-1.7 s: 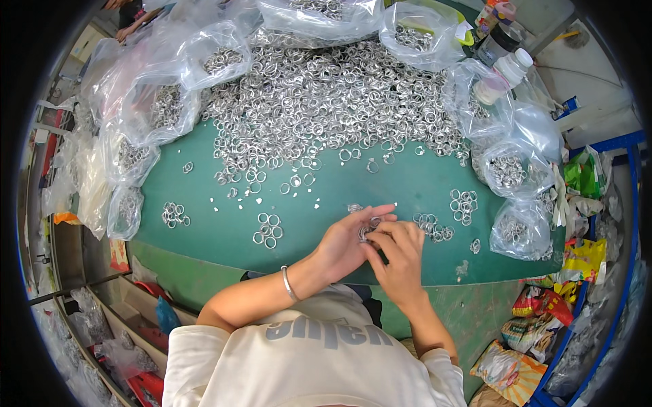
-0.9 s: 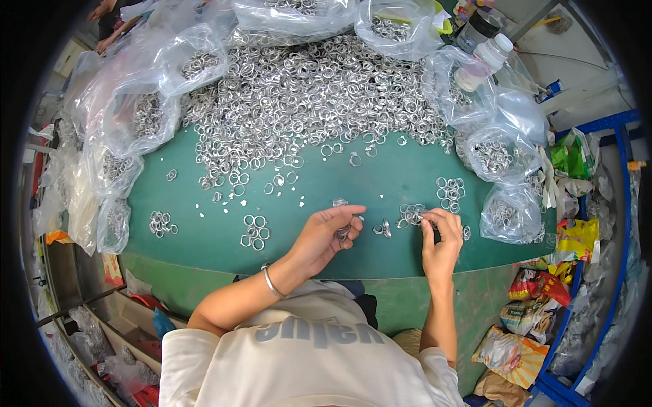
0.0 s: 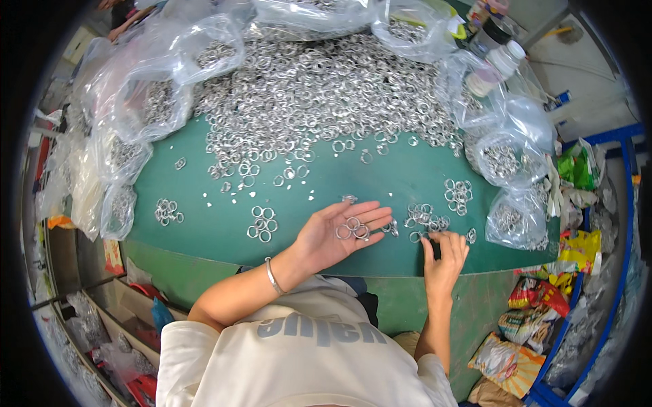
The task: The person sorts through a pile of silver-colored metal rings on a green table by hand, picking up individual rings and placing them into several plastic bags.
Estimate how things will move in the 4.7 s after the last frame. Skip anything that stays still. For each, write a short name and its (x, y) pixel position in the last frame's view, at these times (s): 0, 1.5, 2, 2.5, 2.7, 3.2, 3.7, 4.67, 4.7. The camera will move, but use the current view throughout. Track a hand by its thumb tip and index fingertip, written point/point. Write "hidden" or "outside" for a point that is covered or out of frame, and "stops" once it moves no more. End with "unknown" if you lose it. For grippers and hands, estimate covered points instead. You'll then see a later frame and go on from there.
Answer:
small handful of silver rings: (352, 229) hidden hidden hidden (153, 181) stops
group of large silver rings: (262, 224) (262, 224) (262, 224) (262, 224) (262, 224) (262, 224) (262, 224) (201, 223) (200, 223)
left hand: (349, 200)/(378, 204) (177, 213)/(186, 205) (171, 170)/(174, 159) (165, 178)/(169, 165) (157, 187)/(156, 174) (174, 209)/(170, 204) (196, 217)/(190, 205) (223, 237)/(196, 211) (224, 239)/(197, 214)
right hand: (425, 241)/(432, 236) (402, 207)/(410, 195) (445, 213)/(450, 208) (410, 207)/(414, 200) (387, 209)/(389, 203) (409, 207)/(409, 206) (429, 228)/(433, 220) (318, 230)/(314, 226) (317, 230)/(314, 226)

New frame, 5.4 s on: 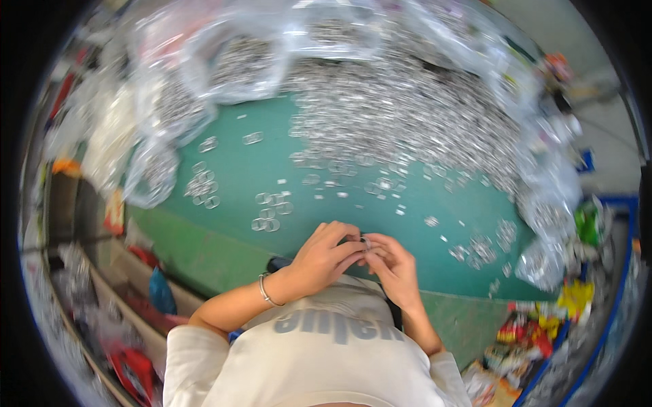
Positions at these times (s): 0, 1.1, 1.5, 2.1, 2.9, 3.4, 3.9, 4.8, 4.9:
group of large silver rings: (271, 212) (240, 167) (232, 154) (221, 136) (216, 144) stops
left hand: (357, 258)/(363, 245) (253, 170)/(243, 158) (235, 136)/(220, 129) (229, 134)/(223, 129) (269, 185)/(258, 161) (310, 164)/(314, 155) (317, 167)/(319, 149) (290, 157)/(298, 143) (292, 152)/(303, 138)
right hand: (366, 255)/(365, 236) (489, 245)/(490, 240) (489, 243)/(490, 239) (479, 238)/(479, 233) (330, 181)/(325, 160) (411, 182)/(407, 171) (372, 186)/(371, 171) (383, 162)/(383, 153) (360, 163)/(359, 152)

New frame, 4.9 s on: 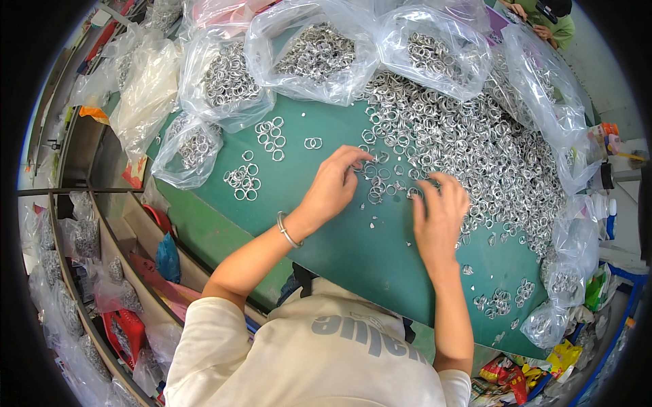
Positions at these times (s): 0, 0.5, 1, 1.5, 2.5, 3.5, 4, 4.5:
handful of chunky silver rings: hidden hidden hidden hidden hidden (438, 185) (448, 264) hidden
left hand: (353, 168)/(369, 156) (371, 169)/(376, 163) (359, 156)/(366, 141) (360, 158)/(362, 146) (385, 150)/(390, 139) (381, 168)/(391, 153) (430, 226)/(449, 201) (392, 188)/(405, 177)
right hand: (419, 198)/(422, 187) (420, 197)/(421, 185) (413, 181)/(416, 177) (407, 179)/(407, 172) (417, 155)/(418, 146) (446, 165)/(441, 175) (453, 236)/(439, 249) (450, 243)/(452, 236)

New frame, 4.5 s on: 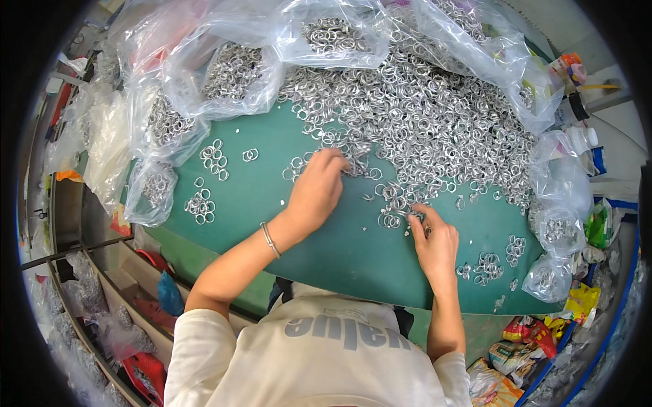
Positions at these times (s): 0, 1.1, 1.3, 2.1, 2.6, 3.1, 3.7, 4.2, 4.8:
left hand: (337, 178)/(346, 164) (341, 176)/(351, 159) (342, 186)/(350, 173) (312, 166)/(322, 156) (314, 171)/(321, 155) (316, 173)/(323, 153) (298, 149)/(306, 138) (309, 160)/(316, 140) (335, 178)/(343, 166)
right hand: (414, 218)/(415, 209) (395, 201)/(396, 192) (405, 194)/(405, 194) (382, 195)/(387, 192) (386, 188)/(392, 174) (372, 179)/(373, 165) (394, 178)/(391, 171) (374, 189)/(376, 187) (377, 198)/(358, 181)

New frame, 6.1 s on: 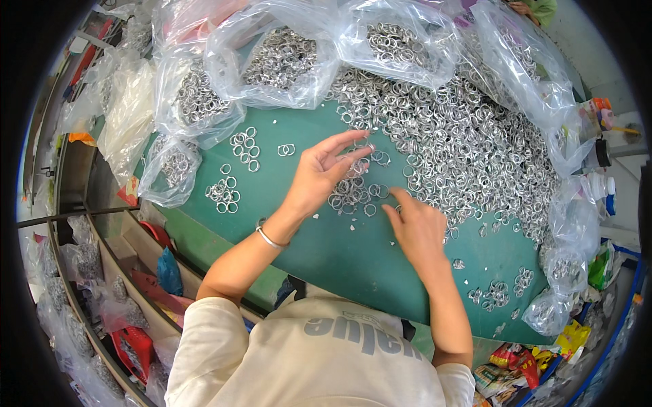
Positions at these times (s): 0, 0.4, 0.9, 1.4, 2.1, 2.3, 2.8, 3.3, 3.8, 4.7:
left hand: (353, 159)/(363, 132) (356, 166)/(380, 142) (364, 187)/(385, 167) (381, 200)/(400, 189) (389, 203)/(400, 195) (379, 189)/(396, 174) (388, 229)/(405, 212) (385, 190)/(397, 167) (385, 198)/(399, 185) (394, 205)/(407, 198)
right hand: (392, 204)/(398, 196) (386, 206)/(393, 202) (445, 216)/(451, 209) (387, 236)/(391, 215) (409, 228)/(415, 222) (393, 252)/(393, 237) (417, 225)/(422, 213) (448, 234)/(453, 230) (407, 239)/(414, 218) (434, 234)/(440, 233)

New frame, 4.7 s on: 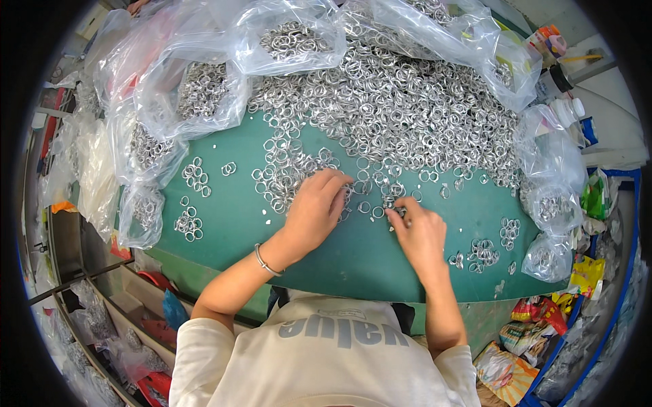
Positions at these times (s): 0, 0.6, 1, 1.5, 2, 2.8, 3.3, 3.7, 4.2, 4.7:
handful of chunky silver rings: hidden hidden hidden (423, 236) (431, 260) (501, 228) hidden hidden hidden hidden
cluster of silver rings: (482, 254) (482, 254) (482, 254) (482, 254) (482, 254) (482, 254) (482, 254) (478, 253) (466, 256) (465, 256)
left hand: (340, 191)/(349, 181) (342, 201)/(351, 190) (353, 206)/(361, 192) (349, 211)/(357, 202) (397, 244)/(406, 241) (516, 214)/(515, 213) (502, 233)/(505, 219) (442, 258)/(455, 242) (424, 242)/(437, 230) (437, 255)/(447, 246)
right hand: (394, 209)/(400, 207) (404, 207)/(403, 204) (390, 225)/(397, 211) (432, 223)/(419, 218) (446, 241)/(434, 236) (487, 278)/(486, 267) (500, 279)/(500, 269) (482, 258)/(489, 240) (443, 267)/(470, 232) (452, 256)/(462, 246)

